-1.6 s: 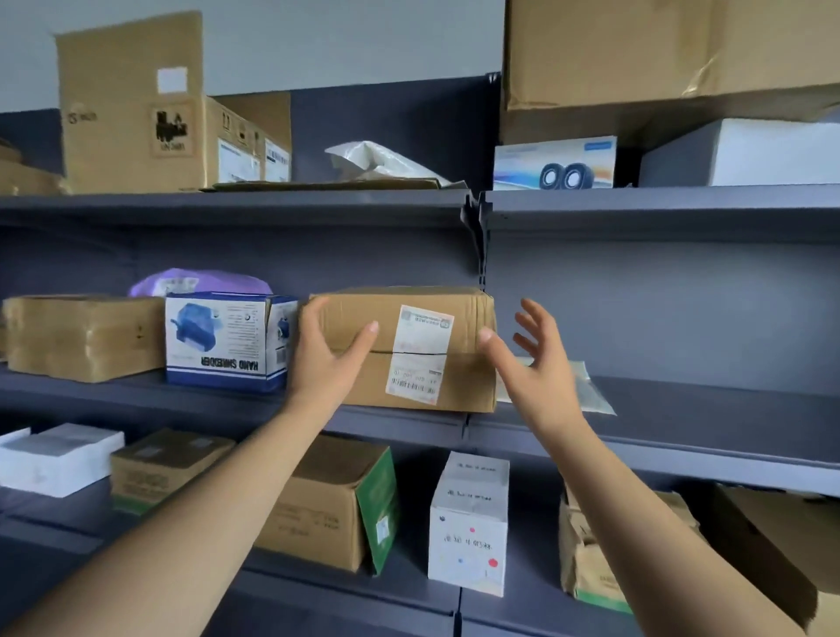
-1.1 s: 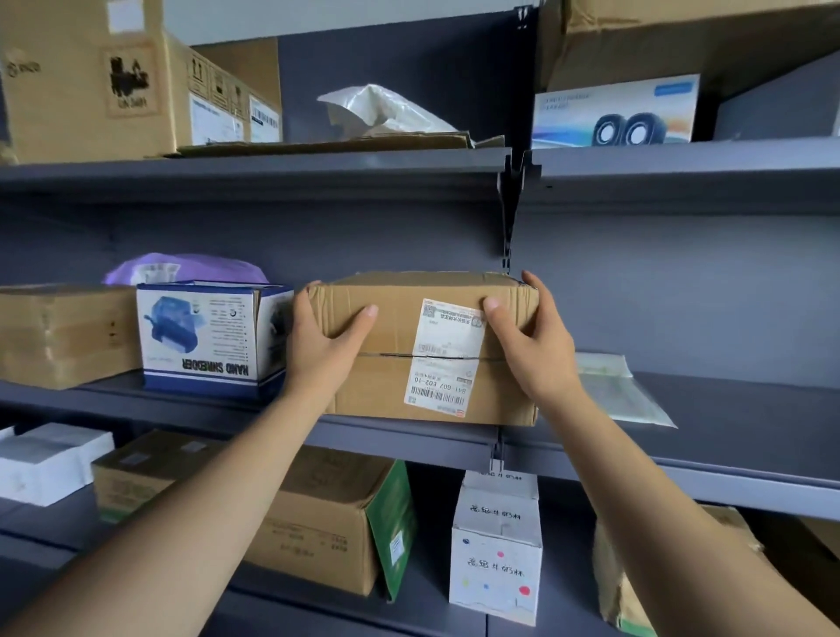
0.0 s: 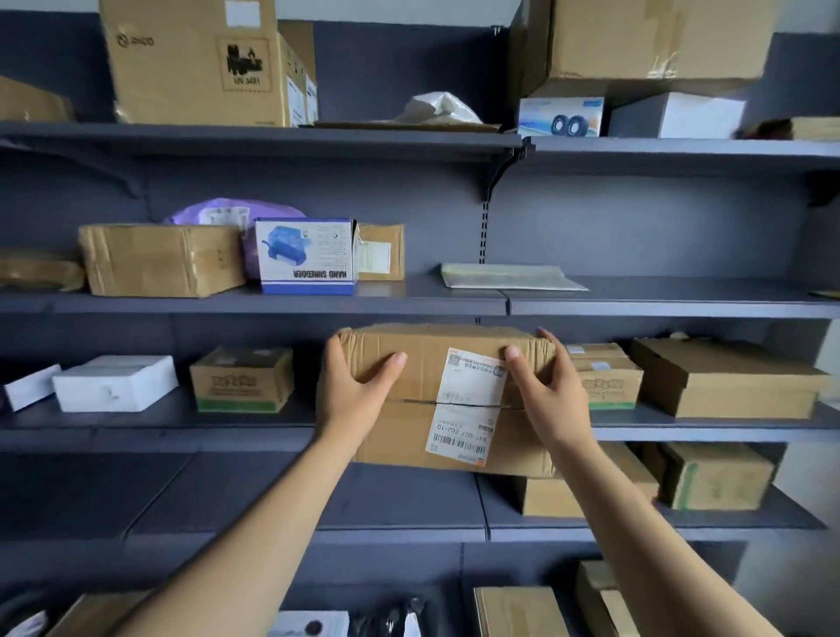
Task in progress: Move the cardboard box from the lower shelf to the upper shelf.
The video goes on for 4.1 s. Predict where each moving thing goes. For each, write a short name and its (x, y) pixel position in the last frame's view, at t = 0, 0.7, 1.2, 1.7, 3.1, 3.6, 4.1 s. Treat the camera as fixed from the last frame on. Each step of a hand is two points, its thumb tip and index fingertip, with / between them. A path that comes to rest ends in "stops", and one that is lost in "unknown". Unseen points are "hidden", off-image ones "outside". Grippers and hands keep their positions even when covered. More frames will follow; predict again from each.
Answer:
brown cardboard box with white shipping label: (446, 401) (437, 525) (436, 492) (437, 483) hidden hidden hidden
blue and white hand shredder box: (307, 256) (307, 256) (307, 256) (307, 256) (307, 256) (315, 258) (286, 253)
left hand: (405, 356)/(358, 334) (408, 486)/(366, 463) (411, 489)/(388, 464) (415, 484)/(387, 457) (271, 238)/(241, 217) (291, 243)/(265, 215) (262, 242)/(231, 210)
right hand: (510, 349)/(534, 329) (474, 487)/(492, 474) (460, 483)/(478, 459) (465, 484)/(484, 460) (319, 232)/(355, 210) (328, 233)/(352, 216) (291, 226)/(330, 203)

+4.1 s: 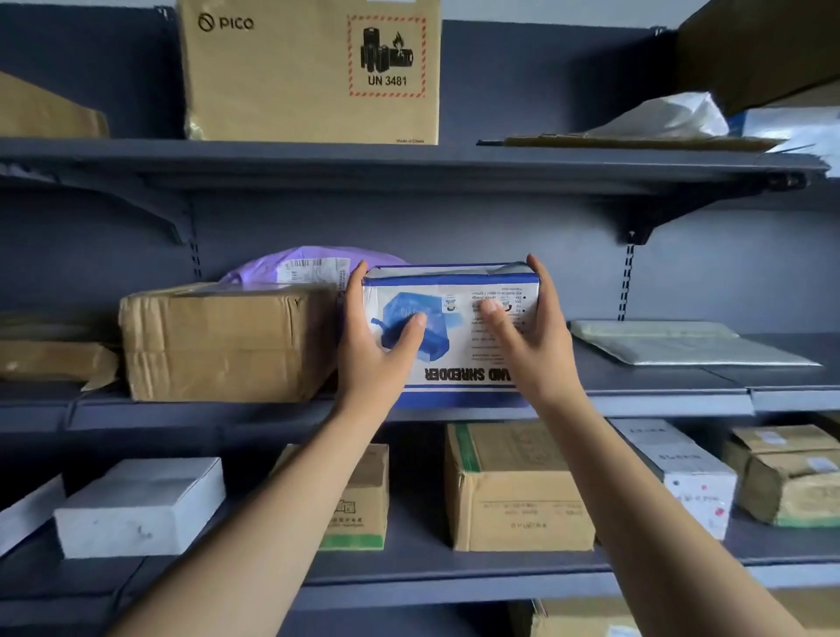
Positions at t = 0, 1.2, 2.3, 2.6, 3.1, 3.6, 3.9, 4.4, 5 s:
blue and white hand shredder box: (450, 335) outside (439, 636) stops
crumpled taped cardboard box: (226, 343) (226, 343) (226, 343) (226, 343) (226, 343) (226, 343) (226, 343) (242, 344) (108, 405)
left hand: (415, 318)/(366, 269) outside outside/(384, 608) outside outside/(198, 632) (118, 409)/(111, 349) (144, 316)/(95, 282) (178, 313)/(148, 284) outside
right hand: (484, 298)/(527, 258) outside outside/(508, 617) outside outside (210, 405)/(307, 336) (244, 308)/(318, 271) (259, 299)/(311, 277) (90, 352)/(208, 316)

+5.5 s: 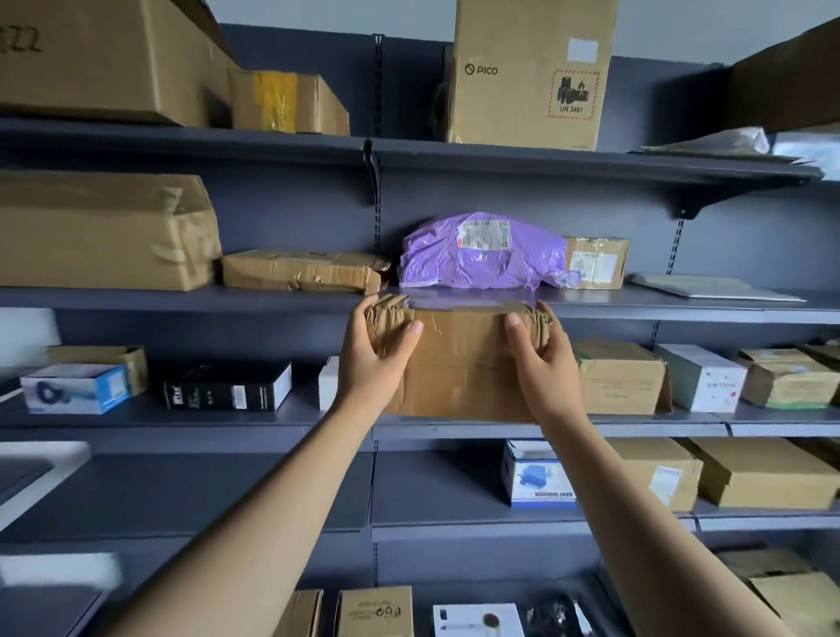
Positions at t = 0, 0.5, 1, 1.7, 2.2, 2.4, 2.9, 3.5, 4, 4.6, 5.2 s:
crumpled taped cardboard box: (458, 360) (454, 485) (449, 503) (443, 486) (443, 479) (444, 479) (439, 475) (439, 475) (439, 475) hidden hidden
left hand: (417, 326)/(386, 297) (420, 452)/(390, 426) (423, 476)/(399, 457) (428, 486)/(405, 465) (427, 483)/(408, 464) (426, 485)/(407, 464) (404, 488)/(382, 471) (334, 374)/(316, 355) (302, 265)/(285, 250) (270, 230)/(258, 217) (126, 187)/(116, 166)
right hand: (508, 316)/(532, 301) (500, 443)/(514, 430) (478, 468)/(496, 460) (468, 482)/(479, 469) (469, 481)/(476, 462) (467, 483)/(479, 468) (444, 494)/(471, 473) (361, 378)/(390, 347) (344, 256)/(369, 235) (295, 227)/(315, 210) (142, 187)/(179, 166)

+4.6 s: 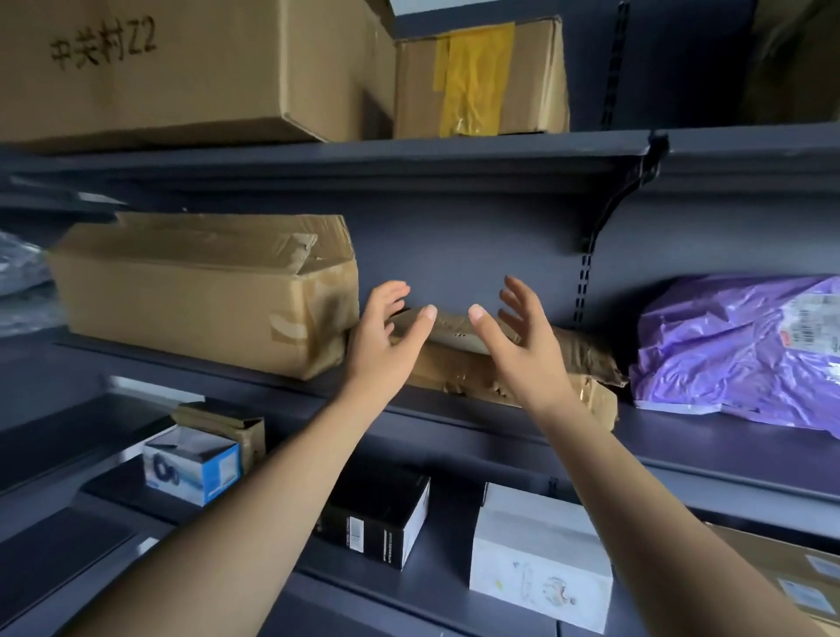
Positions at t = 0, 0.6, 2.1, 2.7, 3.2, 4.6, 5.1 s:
long cardboard box with open flaps: (203, 292) (203, 292) (198, 300) (197, 302) (192, 302) (2, 363) outside
left hand: (430, 309)/(413, 286) (231, 241)/(226, 209) (140, 263)/(173, 253) (130, 275)/(182, 267) (133, 278)/(169, 279) outside/(19, 305) outside
right hand: (473, 307)/(506, 273) (245, 241)/(306, 205) (141, 268)/(206, 247) (138, 272)/(222, 286) (149, 282)/(220, 289) outside/(50, 348) outside

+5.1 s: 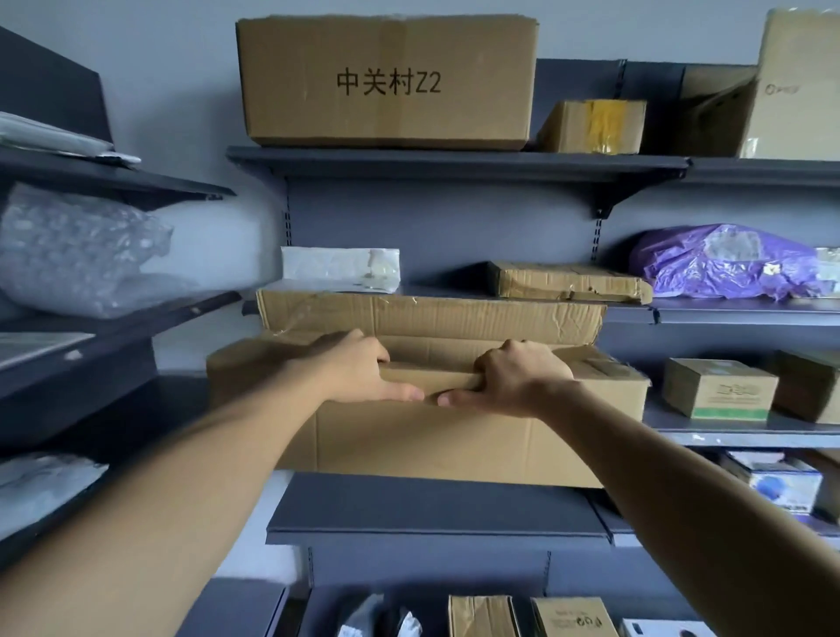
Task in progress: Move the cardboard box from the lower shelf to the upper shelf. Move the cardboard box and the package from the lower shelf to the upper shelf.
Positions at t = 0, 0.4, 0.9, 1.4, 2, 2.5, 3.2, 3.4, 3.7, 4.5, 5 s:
long cardboard box with open flaps: (427, 405) (434, 505) (429, 525) (423, 503) (421, 482) (418, 473) (418, 473) (418, 473) (418, 473) hidden hidden
left hand: (430, 398)/(385, 359) (435, 503)/(396, 456) (428, 528)/(401, 491) (423, 505)/(400, 475) (420, 482)/(402, 453) (419, 494)/(401, 469) (509, 421)/(493, 410) (561, 407)/(555, 395) (629, 383)/(636, 379) outside outside
right hand: (438, 403)/(495, 390) (444, 508)/(489, 487) (438, 531)/(467, 507) (430, 508)/(452, 482) (431, 485)/(447, 455) (438, 496)/(454, 479) (535, 436)/(540, 428) (585, 423)/(593, 415) (649, 389)/(669, 390) outside outside

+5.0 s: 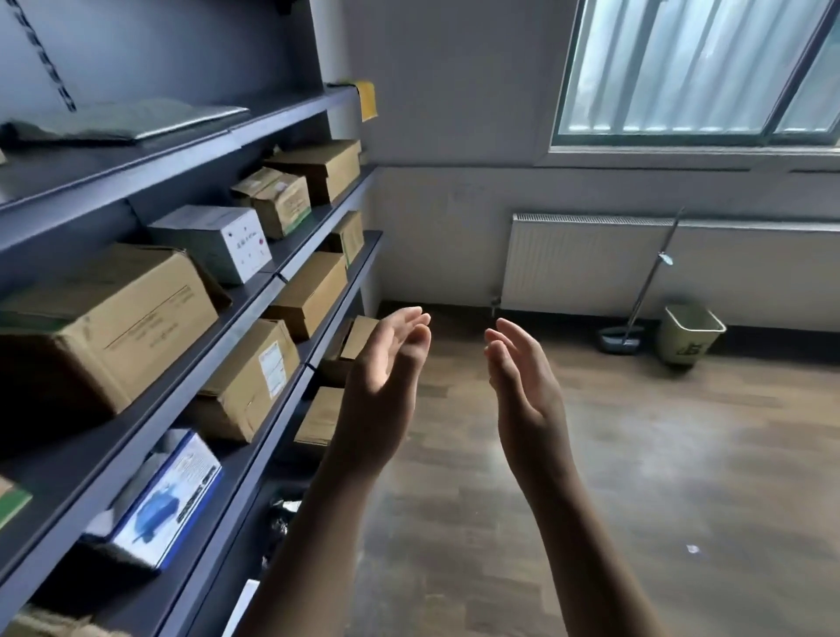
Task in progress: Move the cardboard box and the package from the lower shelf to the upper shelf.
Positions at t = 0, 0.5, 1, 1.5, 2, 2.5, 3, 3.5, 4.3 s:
left hand: (421, 331)/(426, 305) (447, 195)/(458, 196) (486, 174)/(492, 179) (547, 142)/(546, 149) (519, 129)/(521, 137) (422, 131)/(419, 136) (390, 158)/(379, 163) (396, 224)/(393, 228) (371, 341)/(352, 352)
right hand: (499, 349)/(497, 317) (487, 206)/(494, 203) (517, 180)/(519, 183) (573, 146)/(569, 152) (551, 135)/(549, 139) (446, 133)/(441, 134) (396, 156)/(382, 160) (402, 213)/(396, 221) (377, 325)/(369, 316)

